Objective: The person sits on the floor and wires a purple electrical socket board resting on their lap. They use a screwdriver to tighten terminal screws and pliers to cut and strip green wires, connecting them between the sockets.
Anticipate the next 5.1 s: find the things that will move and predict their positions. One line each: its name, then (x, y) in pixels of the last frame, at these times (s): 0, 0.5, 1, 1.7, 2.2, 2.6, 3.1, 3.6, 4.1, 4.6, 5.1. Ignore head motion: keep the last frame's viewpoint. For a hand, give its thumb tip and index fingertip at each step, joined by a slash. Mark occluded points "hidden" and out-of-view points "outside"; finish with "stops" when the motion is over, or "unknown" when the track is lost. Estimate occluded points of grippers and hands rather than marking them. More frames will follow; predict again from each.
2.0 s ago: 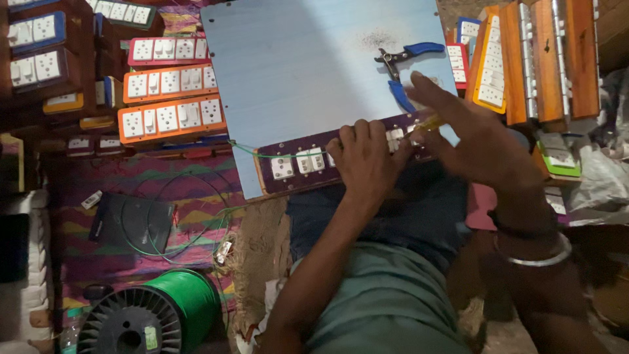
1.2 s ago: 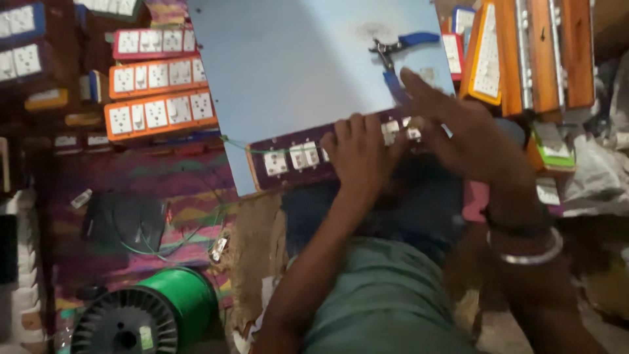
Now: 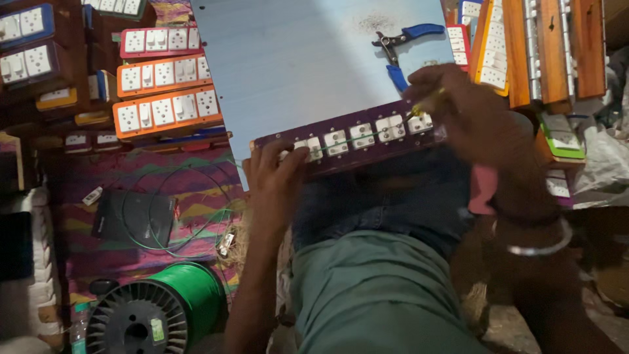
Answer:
yellow-handled screwdriver: (421, 108) (367, 105) stops
blue-handled wire stripper pliers: (397, 50) (397, 50) (417, 36) (322, 187) (329, 187) (347, 200) (360, 209) (389, 174) (399, 164) (417, 153) (409, 159)
long green wire: (228, 165) (227, 172) (227, 189) (226, 187) (227, 186) (227, 209) (232, 203) (233, 201) (245, 164) (257, 160) (253, 164)
left hand: (305, 161)/(304, 149) (298, 158)/(293, 148) (300, 157)/(295, 151) (300, 156)/(293, 151) (280, 149)/(276, 142) (303, 174)/(307, 161) (321, 193)/(310, 193) (295, 158)/(302, 138) (352, 128)/(350, 118) (384, 118)/(386, 108) (387, 138)/(372, 130)
right hand: (431, 108)/(421, 84) (384, 76)/(392, 29) (413, 48)/(436, 15) (324, 209)/(316, 199) (319, 202)/(320, 174) (339, 211)/(332, 158) (361, 222)/(339, 179) (366, 183)/(378, 139) (377, 185)/(385, 139) (399, 169)/(414, 122) (402, 177)/(403, 136)

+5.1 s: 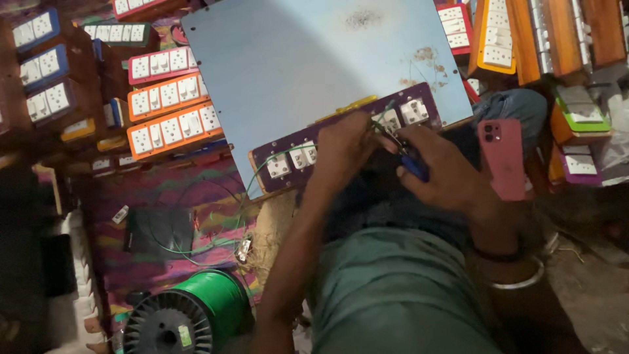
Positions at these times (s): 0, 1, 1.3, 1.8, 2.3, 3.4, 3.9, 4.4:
yellow-handled screwdriver: (354, 104) (354, 104) (354, 104) (354, 104) (354, 104) (346, 127) (337, 136) (306, 149)
blue-handled wire stripper pliers: (403, 153) (355, 62) (357, 52) stops
long green wire: (255, 173) (251, 178) (253, 177) (252, 176) (253, 175) (200, 206) (203, 203) (203, 201)
short green insulation scrap: hidden hidden hidden (385, 75) hidden (412, 47) stops
left hand: (384, 133)/(367, 128) (346, 112)/(353, 111) (350, 113)/(356, 115) (356, 113)/(358, 112) (366, 107)/(369, 100) (320, 150)/(296, 142) (314, 147)/(299, 144) (322, 150)/(307, 147)
right hand: (401, 171)/(398, 130) (348, 71)/(351, 28) (371, 85)/(367, 85) (386, 88)/(376, 79) (420, 34)/(420, 25) (327, 131)/(328, 112) (331, 144)/(328, 114) (299, 160)/(274, 130)

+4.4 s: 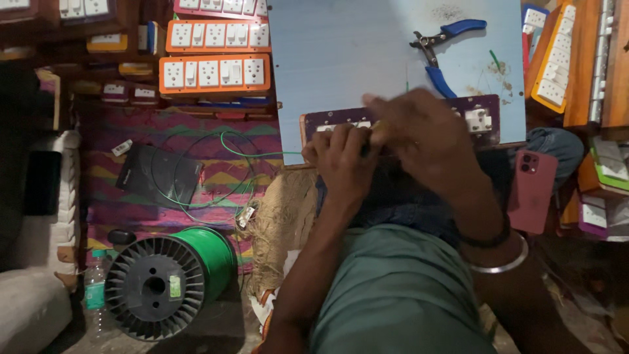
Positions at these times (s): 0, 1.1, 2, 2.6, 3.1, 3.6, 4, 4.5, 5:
yellow-handled screwdriver: (381, 129) (400, 122) (389, 123) (381, 124) (380, 132) (396, 122) (410, 114) (432, 101) (406, 121)
long green wire: (246, 155) (251, 154) (258, 152) (256, 157) (255, 161) (263, 157) stops
left hand: (378, 137)/(365, 129) (374, 131)/(364, 133) (374, 144)/(351, 126) (361, 139)/(348, 132) (360, 137)/(349, 132) (360, 144)/(348, 136) (357, 146)/(349, 129) (357, 136)/(345, 130) (351, 123)/(341, 127)
right hand: (375, 137)/(370, 98) (396, 116)/(398, 108) (380, 145)/(368, 123) (384, 124)/(387, 104) (369, 137)/(381, 121) (362, 144)/(349, 127) (362, 142)/(350, 139) (417, 105)/(417, 86) (386, 118)/(393, 105)

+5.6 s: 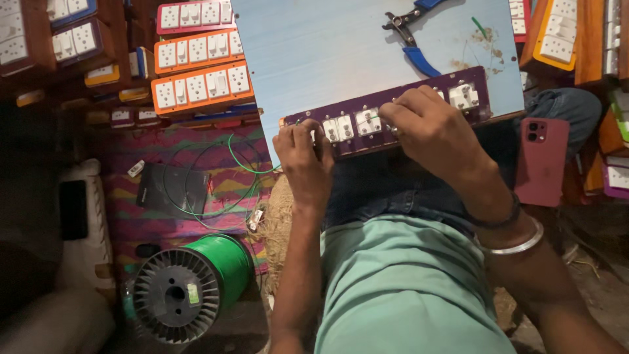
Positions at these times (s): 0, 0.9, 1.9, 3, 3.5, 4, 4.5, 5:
yellow-handled screwdriver: hidden hidden hidden (399, 123) (395, 120) (384, 109) (376, 108) (364, 113)
long green wire: (248, 169) (248, 169) (250, 164) (252, 163) (255, 161) (250, 157) stops
left hand: (321, 136)/(315, 127) (336, 140)/(323, 124) (341, 144)/(333, 119) (339, 138)/(332, 124) (343, 141)/(335, 116) (352, 130)/(349, 124) stops
right hand: (396, 116)/(384, 110) (386, 119)/(380, 114) (387, 118)/(378, 115) (382, 118)/(392, 106) (376, 117)/(386, 106) (378, 123)/(364, 97) (381, 103)/(390, 79) (358, 110)/(366, 88)

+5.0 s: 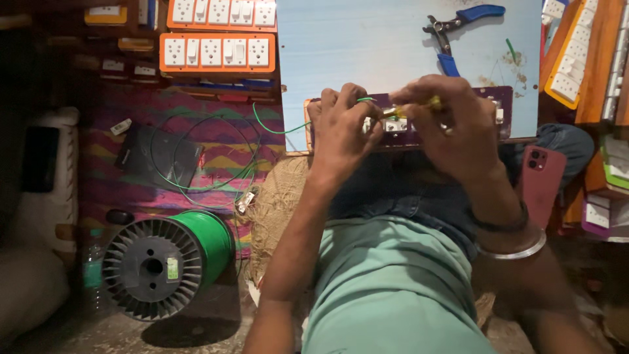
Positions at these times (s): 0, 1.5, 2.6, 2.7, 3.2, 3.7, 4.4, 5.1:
yellow-handled screwdriver: (413, 107) (396, 116) (391, 107) (390, 106) (399, 94) hidden hidden (401, 109)
long green wire: (272, 132) (271, 135) (271, 140) (273, 140) (273, 141) (272, 145) (272, 139) (265, 151)
left hand: (382, 128)/(377, 118) (382, 131)/(375, 119) (380, 129)/(374, 118) (379, 130)/(373, 118) (379, 129)/(372, 121) (381, 129)/(376, 119) (379, 130)/(370, 112) (365, 127)/(347, 109)
right hand: (406, 103)/(423, 83) (384, 124)/(401, 74) (377, 117)/(365, 55) (377, 116)/(369, 49) (378, 108)/(370, 52) (389, 102)/(386, 48) (390, 126)/(374, 63) (400, 102)/(423, 49)

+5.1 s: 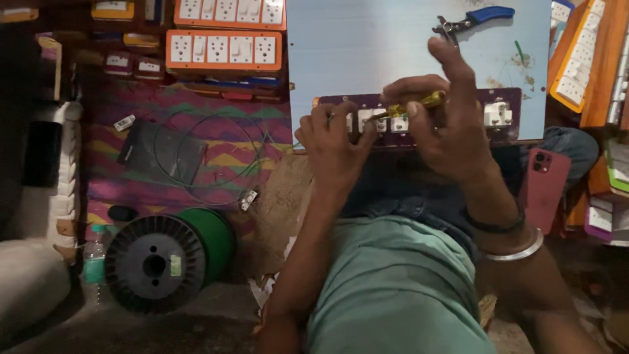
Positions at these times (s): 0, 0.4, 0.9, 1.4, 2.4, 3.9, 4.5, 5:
yellow-handled screwdriver: (409, 106) (399, 109) (388, 112) hidden hidden (566, 122) (559, 121) (568, 123)
long green wire: (267, 148) (274, 143) (278, 143) (281, 144) (290, 150) (391, 146) stops
left hand: (370, 124)/(351, 106) (370, 126)/(362, 114) (369, 126)/(359, 118) (370, 125)/(360, 120) (235, 120)/(223, 112) (493, 127)/(494, 115) stops
right hand: (408, 99)/(433, 45) (375, 124)/(355, 72) (373, 115)/(357, 63) (376, 108)/(361, 51) (373, 110)/(377, 43) (564, 120)/(588, 118) (529, 118)/(571, 128) (553, 121)/(586, 118)

